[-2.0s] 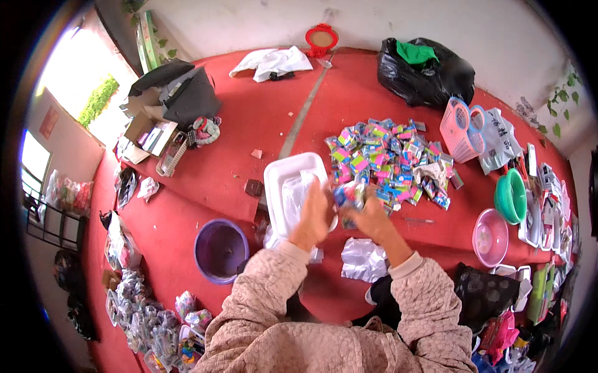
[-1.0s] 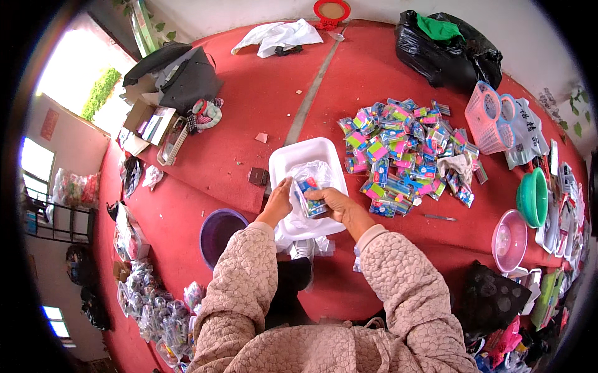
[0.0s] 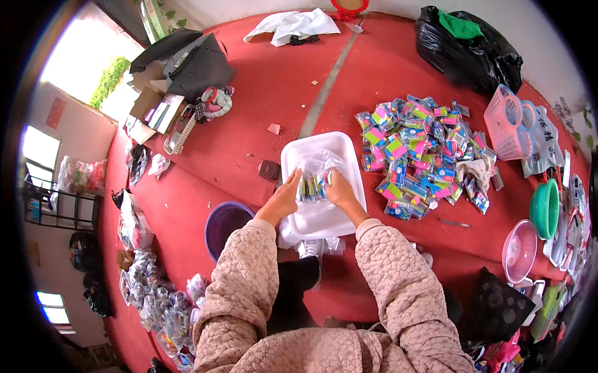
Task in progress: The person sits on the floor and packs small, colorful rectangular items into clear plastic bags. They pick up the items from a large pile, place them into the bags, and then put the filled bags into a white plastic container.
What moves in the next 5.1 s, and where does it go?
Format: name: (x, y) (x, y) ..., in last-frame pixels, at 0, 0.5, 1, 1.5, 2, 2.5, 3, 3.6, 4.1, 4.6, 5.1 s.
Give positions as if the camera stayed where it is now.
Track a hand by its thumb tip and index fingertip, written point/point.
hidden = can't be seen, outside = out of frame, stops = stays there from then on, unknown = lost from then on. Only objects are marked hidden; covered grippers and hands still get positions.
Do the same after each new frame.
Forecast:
clear plastic bag: (317, 183) (318, 181) (334, 197) (326, 196) (328, 188) (347, 201) stops
stack of colorful packets: (313, 187) (319, 186) (332, 194) (330, 202) (328, 195) (350, 207) stops
blue and red packet: hidden hidden hidden hidden hidden (410, 213) (414, 207) (418, 200) (388, 250) (385, 250) (382, 242)
blue striped packet: hidden hidden hidden hidden hidden hidden hidden hidden (408, 204) (417, 195) (431, 179)
left hand: (291, 201)/(300, 168) (295, 198)/(302, 168) (320, 211)/(323, 188) (341, 243)/(342, 224) (337, 236)/(342, 228) (359, 245)/(368, 221) (388, 281)/(392, 276) (390, 204)/(392, 203) (401, 238)/(401, 239) (399, 242)/(399, 242) (392, 227)/(393, 229)
right hand: (325, 184)/(330, 170) (325, 202)/(336, 202) (353, 222)/(338, 207) (342, 192)/(333, 170) (337, 153)/(333, 149) (397, 150)/(395, 147) (393, 209)/(394, 199) (420, 188)/(416, 197) (415, 216)/(424, 203) (420, 202)/(427, 196) (441, 188)/(437, 195)

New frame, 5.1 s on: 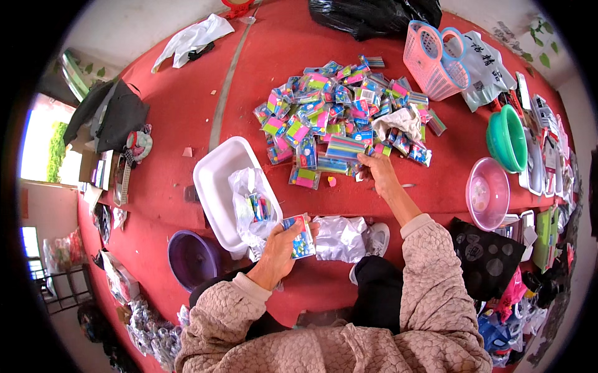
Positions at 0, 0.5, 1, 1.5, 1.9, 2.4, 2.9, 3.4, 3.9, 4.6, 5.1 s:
blue and red packet: (299, 237) (300, 238) (301, 243) (299, 245) (299, 242) (295, 225) (290, 223) hidden hidden hidden hidden
blue striped packet: (346, 149) (354, 193) (336, 182) (336, 183) (335, 183) (334, 184) (294, 222) (297, 236) (299, 240) (302, 218) hidden
pink and green packet: (305, 178) (305, 178) (305, 178) (300, 182) (336, 177) (327, 188) hidden hidden hidden hidden hidden
blue packet with white-labeled back: (306, 154) (306, 154) (306, 154) (306, 154) (306, 154) (306, 154) (306, 154) (307, 148) (330, 148) (345, 183) (305, 208)
left hand: (301, 221)/(308, 219) (291, 215)/(305, 222) (297, 223)/(311, 230) (295, 224)/(306, 230) (291, 223)/(303, 227) (291, 214)/(297, 211) (290, 210)/(296, 204) (301, 227)/(299, 217) (304, 231)/(303, 221) (303, 209)/(303, 199) (277, 193)/(299, 186)
right hand: (360, 155)/(360, 163) (361, 191)/(365, 179) (337, 185)/(337, 177) (304, 184)/(303, 174) (335, 179)/(340, 172) (332, 173)/(329, 182) (293, 209)/(293, 196) (304, 154)/(319, 149) (332, 157)/(341, 149) (343, 172)/(333, 177) (296, 200)/(303, 166)

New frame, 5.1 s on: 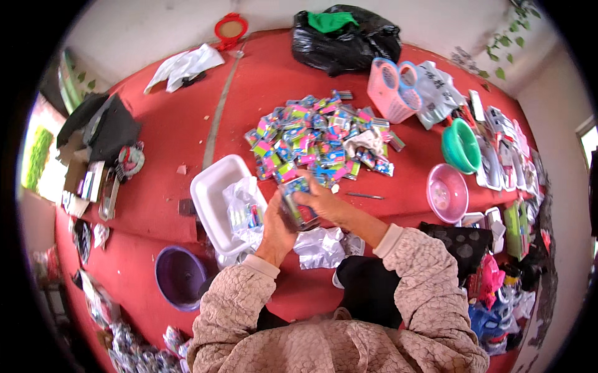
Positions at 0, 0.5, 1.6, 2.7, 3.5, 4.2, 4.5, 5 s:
stack of colorful packets: (250, 215) (250, 215) (243, 219) (243, 219) (245, 221) (240, 222) (242, 225) (243, 226)
blue packet with white-labeled back: (299, 202) (280, 209) (276, 216) (244, 195) (239, 205) (234, 210) (232, 211) hidden
left hand: (276, 192)/(293, 187) (265, 194)/(286, 188) (230, 228)/(226, 228) (230, 237)/(229, 230) (227, 236)/(222, 217) (221, 240)/(217, 219) (223, 238)/(221, 215) (229, 238)/(231, 211)
right hand: (292, 195)/(295, 173) (273, 203)/(281, 175) (265, 208)/(264, 209) (241, 190)/(240, 190) (233, 198)/(241, 193) (228, 194)/(237, 186) (232, 198)/(237, 190) (233, 212)/(232, 197)

